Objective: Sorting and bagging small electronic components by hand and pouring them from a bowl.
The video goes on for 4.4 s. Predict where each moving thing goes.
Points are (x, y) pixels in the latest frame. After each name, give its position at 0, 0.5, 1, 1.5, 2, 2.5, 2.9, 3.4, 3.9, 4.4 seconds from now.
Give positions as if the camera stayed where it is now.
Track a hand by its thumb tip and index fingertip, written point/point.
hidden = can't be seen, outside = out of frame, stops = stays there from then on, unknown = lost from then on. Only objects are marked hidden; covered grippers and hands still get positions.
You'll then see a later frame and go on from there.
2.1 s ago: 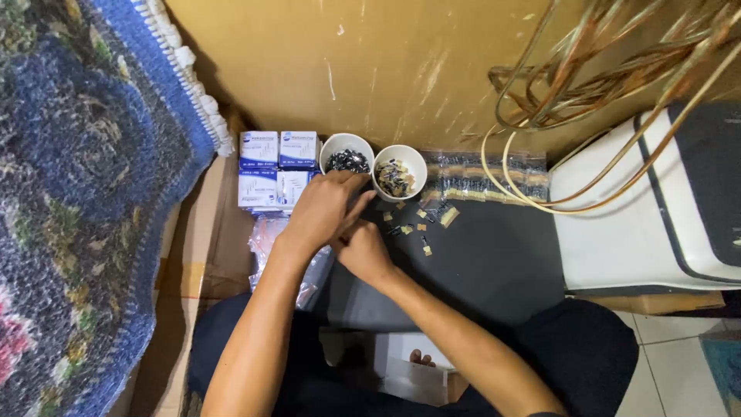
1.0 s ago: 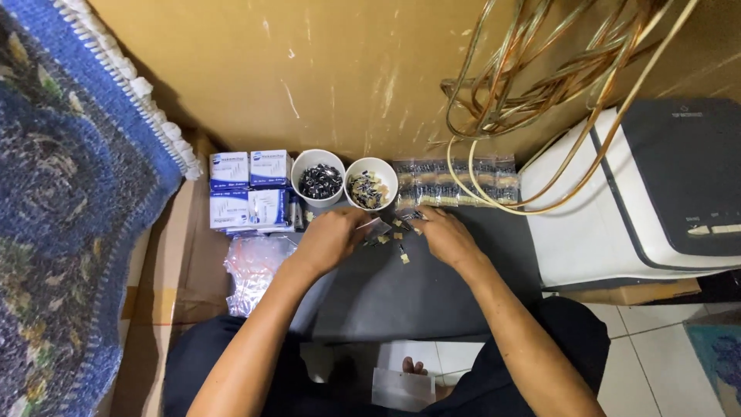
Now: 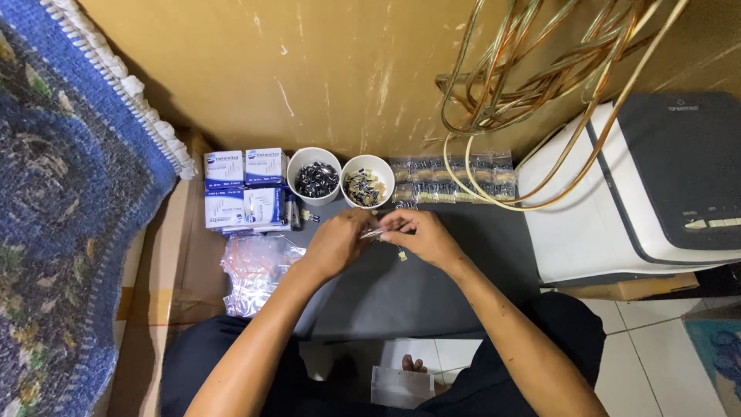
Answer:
small clear zip bag: (372, 233) (379, 230) (374, 233) (371, 236) (380, 234) (372, 252) (364, 220) (372, 222) (382, 232) (381, 233)
small taped capacitor piece: (402, 254) (402, 254) (402, 254) (402, 254) (402, 254) (402, 254) (402, 254) (400, 238) (398, 219) hidden
left hand: (370, 240)/(372, 227) (371, 234)/(365, 234) (373, 239)/(369, 240) (366, 234)/(364, 235) (381, 221)/(391, 243) (386, 258)/(386, 234) (374, 229)/(369, 209) (377, 228)/(377, 207) (386, 243)/(387, 217) (384, 232)/(392, 211)
right hand: (383, 239)/(381, 224) (388, 230)/(387, 214) (382, 238)/(385, 239) (380, 242)/(382, 242) (386, 233)/(384, 229) (387, 250)/(382, 249) (399, 226)/(391, 215) (390, 256)/(387, 250) (404, 213)/(399, 205) (389, 227)/(387, 214)

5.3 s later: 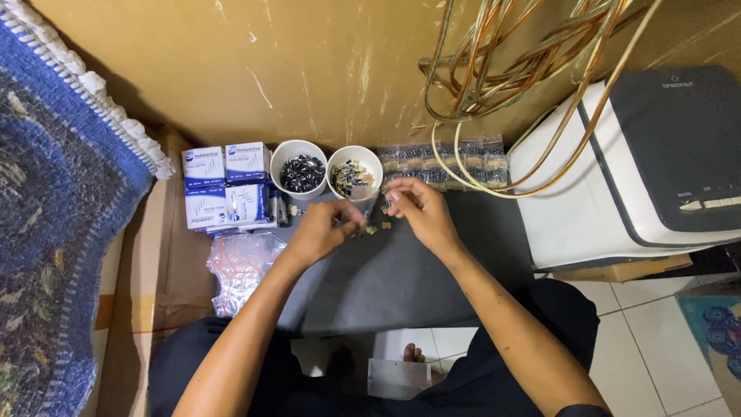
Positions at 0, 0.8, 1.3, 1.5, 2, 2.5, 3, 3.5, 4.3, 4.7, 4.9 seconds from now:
small clear zip bag: (360, 212) (351, 209) (362, 218) (365, 220) (370, 228) (371, 231) (373, 232) (371, 236) (369, 239) (367, 244) (366, 246)
short taped capacitor strip: hidden hidden (393, 208) (391, 209) (379, 219) (377, 229) (376, 231) hidden hidden hidden hidden
left hand: (360, 225)/(362, 222) (361, 219)/(360, 212) (368, 231)/(366, 228) (368, 235)/(367, 232) (368, 241)/(371, 236) (374, 238)/(375, 239) (376, 240)/(374, 242) (374, 235)/(373, 241) (374, 241)/(378, 241) (373, 244)/(375, 248) (371, 246)/(372, 248)
right hand: (394, 196)/(390, 186) (388, 225)/(385, 221) (397, 198)/(395, 188) (397, 200)/(398, 193) (386, 212)/(386, 205) (384, 216)/(384, 213) (383, 219)/(382, 214) (379, 224)/(376, 218) (379, 234)/(377, 231) (377, 241)/(373, 240) (379, 249)/(374, 243)

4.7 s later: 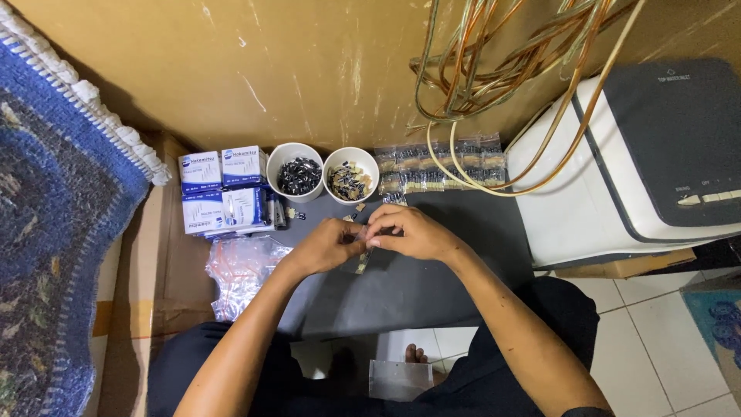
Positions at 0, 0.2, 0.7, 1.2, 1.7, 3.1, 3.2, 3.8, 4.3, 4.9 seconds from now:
small clear zip bag: (362, 246) (361, 247) (361, 239) (360, 237) (364, 230) (356, 217) (356, 218) (359, 221) (364, 220) (356, 216)
left hand: (369, 245)/(371, 249) (367, 247)/(368, 249) (374, 245)/(373, 245) (368, 252)/(369, 247) (369, 234)/(372, 233) (363, 236)/(362, 233) (363, 238)/(362, 234) (366, 222)/(365, 222) (364, 228)/(365, 222) (357, 222)/(360, 218)
right hand: (372, 242)/(368, 241) (374, 250)/(369, 244) (377, 238)/(376, 233) (375, 239)/(371, 235) (377, 222)/(372, 215) (376, 230)/(371, 220) (375, 231)/(370, 220) (376, 232)/(370, 221) (373, 224)/(371, 219) (384, 204)/(378, 196)

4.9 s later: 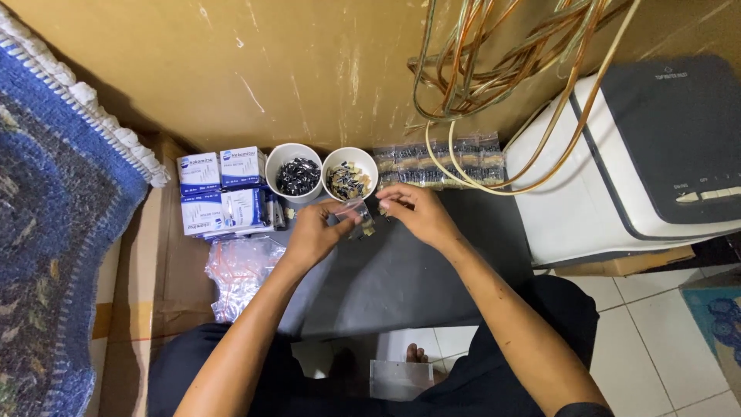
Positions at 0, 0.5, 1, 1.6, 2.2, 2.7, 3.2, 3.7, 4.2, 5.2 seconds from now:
small clear zip bag: (355, 215) (354, 212) (359, 220) (364, 228) (362, 235) stops
short taped capacitor strip: hidden hidden (387, 207) (370, 222) hidden hidden hidden hidden hidden hidden
left hand: (357, 221)/(360, 218) (359, 220)/(359, 215) (359, 227)/(356, 222) (361, 238)/(358, 231) (360, 238)/(359, 234) (364, 237)/(361, 235) (367, 240)/(367, 236) (363, 237)/(366, 235) stops
right hand: (383, 204)/(378, 196) (394, 224)/(394, 219) (394, 203)/(390, 191) (380, 214)/(372, 214) (370, 225)/(364, 225) (368, 232)/(361, 222) (371, 227)/(367, 227) stops

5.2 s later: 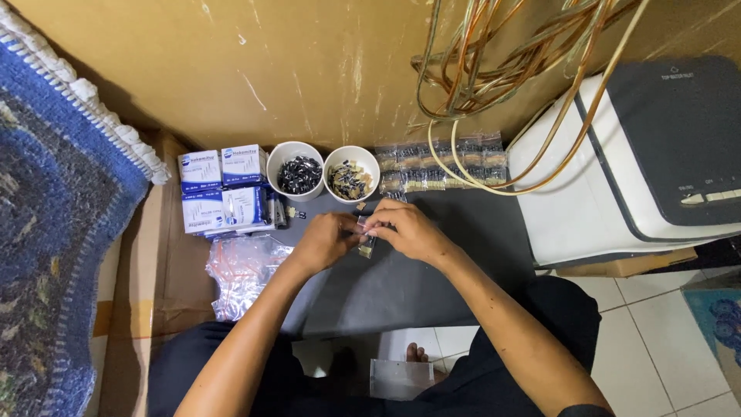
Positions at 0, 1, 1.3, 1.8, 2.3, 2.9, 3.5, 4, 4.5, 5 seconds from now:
small clear zip bag: (365, 237) (363, 216) (366, 216) (356, 200) (356, 204) (365, 217) (370, 225) (371, 227) stops
wider taped capacitor strip: hidden hidden hidden (394, 202) (394, 202) (392, 205) (387, 208) (380, 214) (373, 227) (373, 230)
left hand: (362, 240)/(367, 234) (361, 233)/(360, 232) (360, 228)/(358, 225) (353, 214)/(353, 211) (355, 214)/(353, 212) (360, 226)/(360, 223) (365, 234)/(362, 232) (364, 237)/(362, 234) (364, 238)/(364, 235) (366, 243)/(365, 236)
right hand: (371, 231)/(368, 230) (374, 227)/(373, 198) (374, 226)/(371, 199) (366, 238)/(365, 230) (369, 232)/(370, 231) (399, 193)/(392, 180) (391, 200)/(392, 194) (384, 207)/(386, 201) (377, 219)/(375, 210) (377, 216)/(376, 208)

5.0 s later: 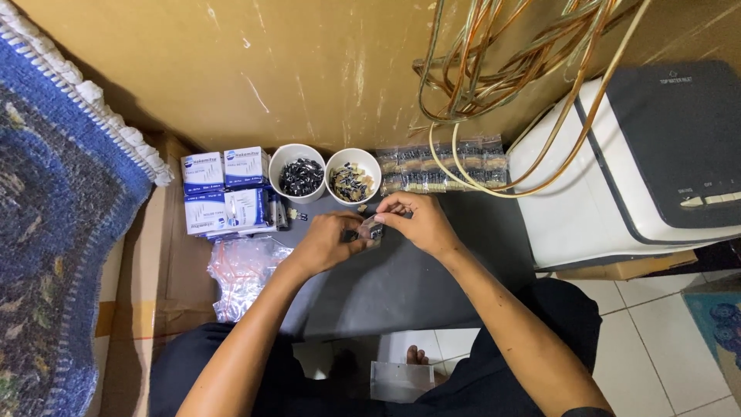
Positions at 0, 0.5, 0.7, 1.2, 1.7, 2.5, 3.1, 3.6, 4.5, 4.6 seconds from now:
right hand: (379, 217)/(378, 209) (376, 218)/(374, 211) (375, 217)/(373, 212) (374, 226)/(369, 218) (371, 231)/(366, 224) (371, 230)/(369, 228) (374, 229)/(372, 199) (380, 228)/(373, 202) stops

